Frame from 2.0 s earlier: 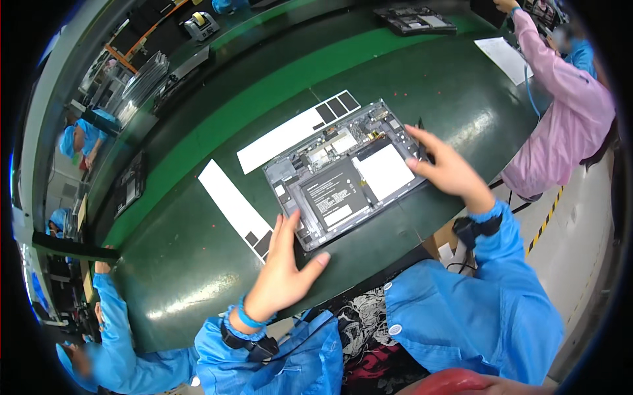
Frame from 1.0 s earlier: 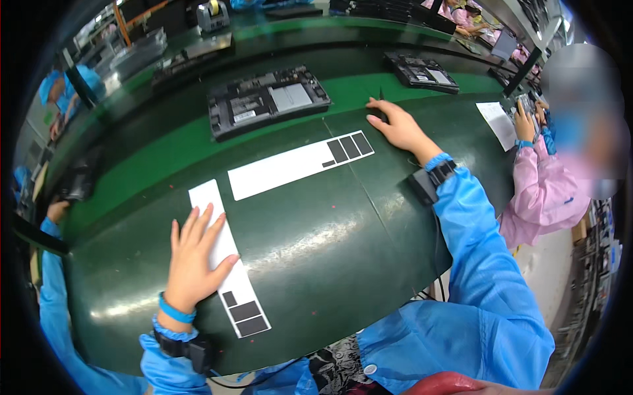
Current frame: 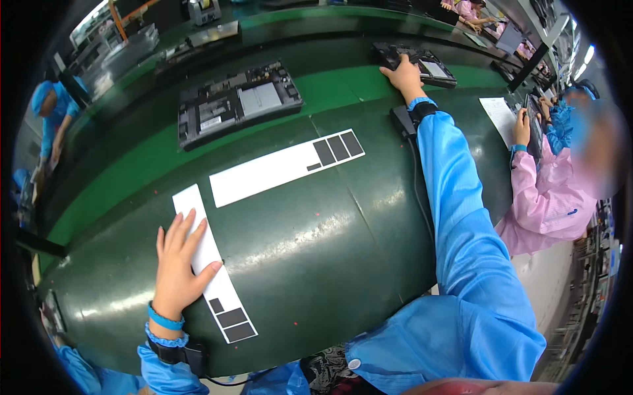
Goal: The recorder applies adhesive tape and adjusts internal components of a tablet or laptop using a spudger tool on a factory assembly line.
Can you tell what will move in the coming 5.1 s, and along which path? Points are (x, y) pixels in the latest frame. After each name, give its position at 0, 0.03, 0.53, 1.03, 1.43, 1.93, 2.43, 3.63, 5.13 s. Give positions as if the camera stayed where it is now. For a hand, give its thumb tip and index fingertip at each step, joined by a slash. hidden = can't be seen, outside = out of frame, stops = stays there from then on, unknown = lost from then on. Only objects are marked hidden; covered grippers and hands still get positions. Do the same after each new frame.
open tablet with exposed battery: (416, 65) (418, 65) (425, 86) (405, 226) (397, 218) (326, 249) stops
black tweezers: hidden hidden hidden (404, 288) (457, 182) (418, 160) (358, 132) (370, 168) (360, 170)
small black tape piece: (314, 167) (314, 167) (314, 167) (314, 167) (314, 167) (314, 167) (314, 167) (316, 190) (316, 190)
left hand: (212, 267)/(202, 222) (213, 267)/(204, 223) (220, 259)/(206, 218) (214, 260)/(202, 217) (208, 253)/(198, 222) (280, 198)/(272, 169) (313, 198)/(297, 163) (307, 181)/(292, 186) (308, 190)/(290, 200)
right hand: (381, 69)/(400, 56) (381, 69)/(400, 56) (435, 110)/(433, 90) (379, 317)/(382, 274) (446, 183)/(449, 170) (423, 141)/(406, 138) (345, 132)/(342, 137) (373, 161)/(361, 159) (351, 171)/(344, 166)

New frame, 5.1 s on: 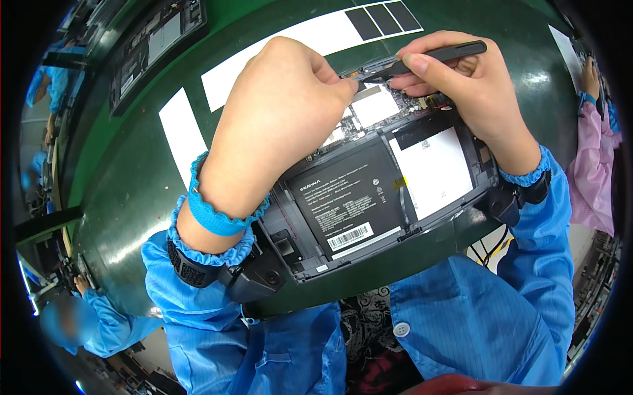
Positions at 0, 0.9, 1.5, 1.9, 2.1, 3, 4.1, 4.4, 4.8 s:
black tweezers: (425, 60) (453, 42) (445, 35) (323, 76) (236, 140) (228, 141) (388, 67) (394, 71) (407, 59)
small black tape piece: (232, 232) (232, 232) (232, 232) (232, 232) (232, 232) (206, 195) (334, 105) (340, 103) hidden
left hand: (347, 84)/(320, 98) (352, 86)/(299, 107) (227, 216)/(215, 186) (226, 186)/(200, 166) (244, 189)/(215, 178) (243, 190)/(219, 177) (343, 190)/(353, 159) (356, 192)/(363, 142) (368, 183)/(367, 126)
right hand: (412, 59)/(401, 53) (432, 36)/(417, 26) (440, 26)/(419, 25) (300, 93)/(300, 86) (225, 158)/(233, 146) (214, 156)/(211, 150) (383, 63)/(368, 61) (389, 64)/(371, 59) (400, 56)/(380, 49)

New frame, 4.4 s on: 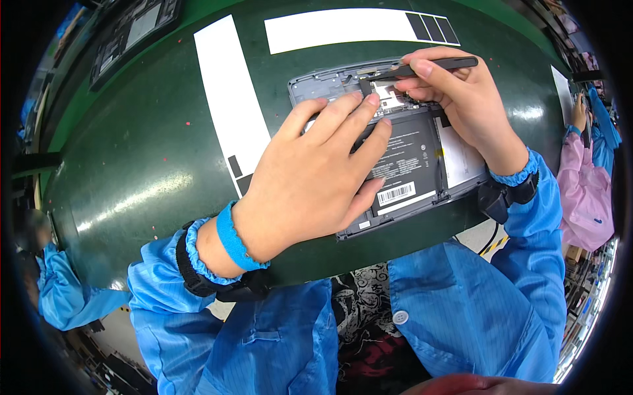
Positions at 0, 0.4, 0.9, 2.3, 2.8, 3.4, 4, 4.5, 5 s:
open tablet with exposed battery: (396, 148) (396, 148) (396, 148) (396, 148) (396, 148) (396, 148) (396, 148) (396, 148) (424, 140)
black tweezers: (423, 69) (436, 63) (293, 101) (488, 72) (479, 83) (480, 81) (489, 68) (532, 70) (483, 103)
small black tape piece: (366, 88) hidden hidden (348, 98) stops
small black tape piece: (234, 166) (234, 166) (234, 166) (452, 75) (444, 90) (444, 88) hidden hidden hidden
left hand: (365, 180)/(384, 127) (378, 173)/(390, 113) (262, 162)/(239, 105) (445, 167)/(467, 110) (432, 177)/(463, 122) (429, 173)/(463, 122) (440, 171)/(472, 108) (526, 137)/(507, 34) (399, 371)/(434, 373)
right hand: (421, 61)/(403, 56) (432, 57)/(412, 50) (273, 113)/(278, 104) (489, 67)/(471, 62) (480, 77)/(464, 74) (482, 76)/(467, 72) (489, 66)/(474, 58) (529, 56)/(520, 46) (468, 116)/(473, 86)

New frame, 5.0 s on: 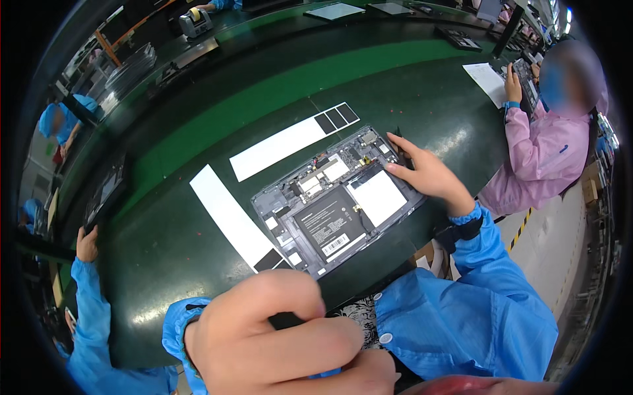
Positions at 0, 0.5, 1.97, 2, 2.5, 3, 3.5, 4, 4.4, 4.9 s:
open tablet with exposed battery: (339, 200) (338, 210) (244, 89) (244, 92) (229, 105) stops
open tablet with exposed battery: (458, 38) (458, 38) (458, 38) (458, 38) (458, 38) (458, 38) (380, 30) (383, 36) (408, 82) (377, 166)
black tweezers: (401, 146) (397, 153) hidden hidden (363, 84) (367, 96) hidden hidden hidden hidden
left hand: (355, 351)/(360, 333) (359, 389)/(335, 386) (248, 208)/(228, 178) (248, 209)/(229, 179) (241, 213)/(228, 186) unknown
right hand: (391, 164)/(389, 138) (388, 163)/(381, 143) (281, 61)/(285, 54) (277, 62)/(281, 55) (352, 92)/(352, 88) (356, 98)/(355, 92) (376, 60)/(382, 44) (389, 58)/(391, 48) (423, 130)/(420, 112) (435, 149)/(442, 125)

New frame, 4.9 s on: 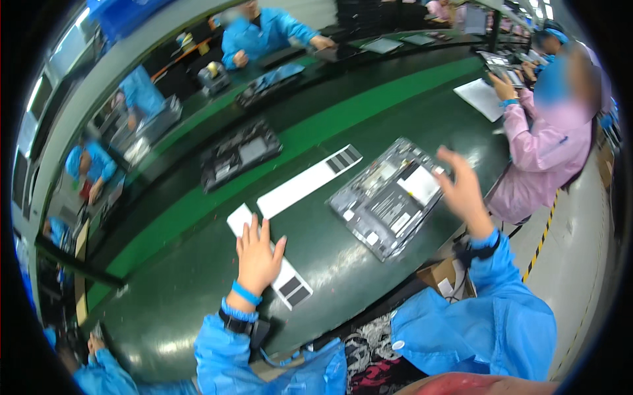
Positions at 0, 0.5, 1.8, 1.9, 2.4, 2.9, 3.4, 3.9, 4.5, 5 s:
open tablet with exposed battery: (388, 198) (340, 229) (346, 232) stops
black tweezers: hidden (410, 193) (354, 136) (355, 137) (353, 138) (349, 135) (362, 162) (361, 170) (361, 171) (357, 174)
small black tape piece: hidden hidden (333, 162) (333, 162) (333, 162) (330, 148) (340, 183) (333, 191) stops
left hand: (282, 241)/(263, 221) (278, 239)/(265, 219) (349, 180)/(336, 169) (350, 180)/(337, 169) (351, 180)/(338, 168) (351, 179)/(337, 168) (329, 188)/(321, 193) (327, 192)/(322, 202) (330, 192)/(320, 202) (329, 194)/(313, 207)
right hand: (437, 175)/(441, 153) (400, 204)/(398, 185) (342, 143)/(343, 145) (342, 141)/(343, 143) (347, 139)/(344, 141) (352, 127)/(350, 131) (355, 159)/(349, 162) (356, 166)/(349, 169) (350, 173)/(348, 174) (348, 175)/(348, 178)

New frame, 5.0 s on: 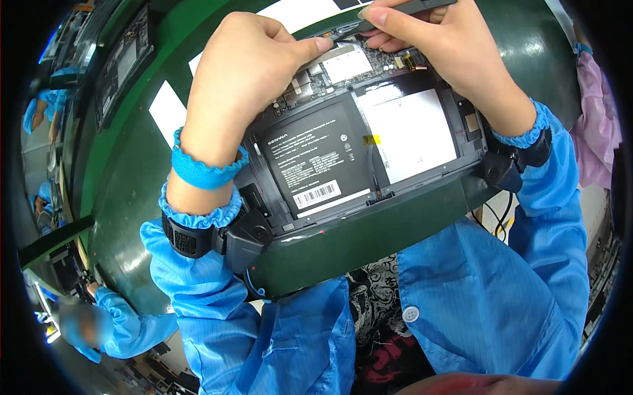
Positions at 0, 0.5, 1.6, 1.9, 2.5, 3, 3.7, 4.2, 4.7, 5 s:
black tweezers: (396, 15) outside (233, 164) (227, 164) (228, 163) (237, 133) (342, 39) (345, 34) stops
small black tape piece: hidden hidden (220, 209) (220, 209) (220, 209) (214, 213) (291, 102) (297, 87) (297, 86) (289, 87)
left hand: (322, 43)/(288, 68) (328, 43)/(276, 63) (253, 219)/(222, 197) (254, 216)/(219, 193) (256, 214)/(220, 192) (256, 220)/(227, 199) (335, 178)/(333, 133) (334, 185)/(335, 135) (333, 184)/(336, 136) (343, 179)/(328, 125)
right hand: (374, 11)/(370, 17) outside (222, 180)/(229, 161) (213, 179)/(222, 163) (219, 179)/(224, 164) (222, 146)/(220, 133) (321, 44)/(319, 45) (335, 29)/(330, 30) (335, 27)/(331, 29) (331, 31)/(328, 33)

